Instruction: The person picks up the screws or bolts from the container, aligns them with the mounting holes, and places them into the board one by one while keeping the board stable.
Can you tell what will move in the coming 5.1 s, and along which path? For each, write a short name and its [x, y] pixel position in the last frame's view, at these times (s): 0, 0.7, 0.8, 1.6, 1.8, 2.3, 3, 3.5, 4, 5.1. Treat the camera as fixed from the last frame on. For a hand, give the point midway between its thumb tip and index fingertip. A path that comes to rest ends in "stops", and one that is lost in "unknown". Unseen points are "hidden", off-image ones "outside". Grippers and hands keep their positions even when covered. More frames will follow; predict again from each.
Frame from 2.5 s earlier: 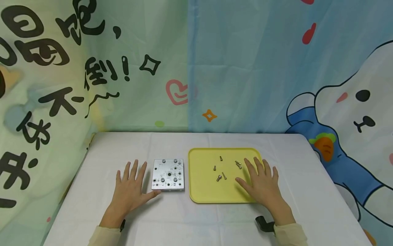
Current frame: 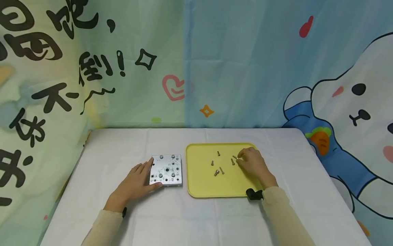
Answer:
long silver screw: [235, 157] [236, 158] [236, 158] [228, 154] [223, 152] [211, 153] [192, 159] [183, 164] [180, 168] [179, 168]
right hand: [248, 156] [249, 157] [250, 157] [241, 153] [236, 152] [225, 152] [208, 157] [200, 162] [197, 164] [193, 163]

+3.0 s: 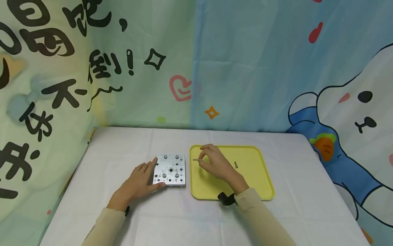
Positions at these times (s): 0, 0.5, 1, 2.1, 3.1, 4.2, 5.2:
long silver screw: [196, 160] [187, 165] [183, 169] stops
right hand: [212, 159] [204, 163] [202, 165] [197, 164] [204, 161] [246, 158] [248, 166]

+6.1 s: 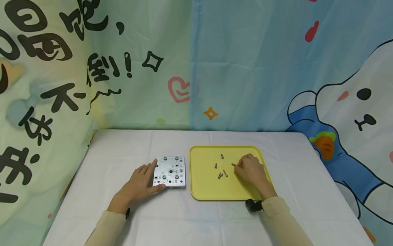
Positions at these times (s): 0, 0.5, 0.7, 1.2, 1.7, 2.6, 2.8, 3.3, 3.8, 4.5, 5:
medium silver screw: [234, 165] [229, 165] [224, 163] [203, 160] [183, 162] [178, 164] stops
right hand: [248, 164] [243, 162] [238, 160] [219, 157] [200, 158] [194, 160] [193, 160] [193, 160] [207, 156] [234, 162] [239, 172]

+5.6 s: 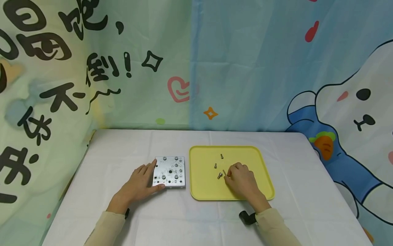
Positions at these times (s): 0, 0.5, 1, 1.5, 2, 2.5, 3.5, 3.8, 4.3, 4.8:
thin silver screw: [224, 173] [224, 173] [224, 172] [215, 170] [197, 172] [185, 179] [182, 178] stops
right hand: [238, 174] [240, 173] [240, 169] [230, 168] [215, 168] [203, 175] [198, 176] [197, 177] [205, 170] [223, 165]

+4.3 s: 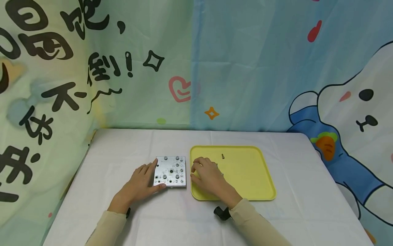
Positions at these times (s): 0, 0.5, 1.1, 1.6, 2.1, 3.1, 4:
thick silver bolt: [221, 176] [221, 176] [221, 176] [220, 176] [220, 175] [200, 164] [173, 169]
right hand: [206, 170] [224, 165] [233, 170] [233, 172] [233, 171] [214, 162] [190, 164]

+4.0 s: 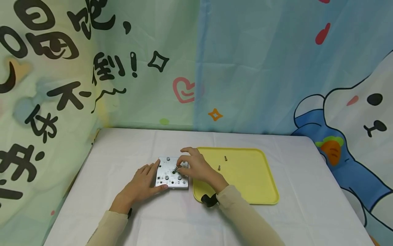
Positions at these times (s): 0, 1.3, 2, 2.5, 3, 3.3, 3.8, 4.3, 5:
right hand: [192, 165] [193, 166] [224, 159] [238, 159] [237, 158] [237, 158] [239, 158] [239, 158] [236, 159]

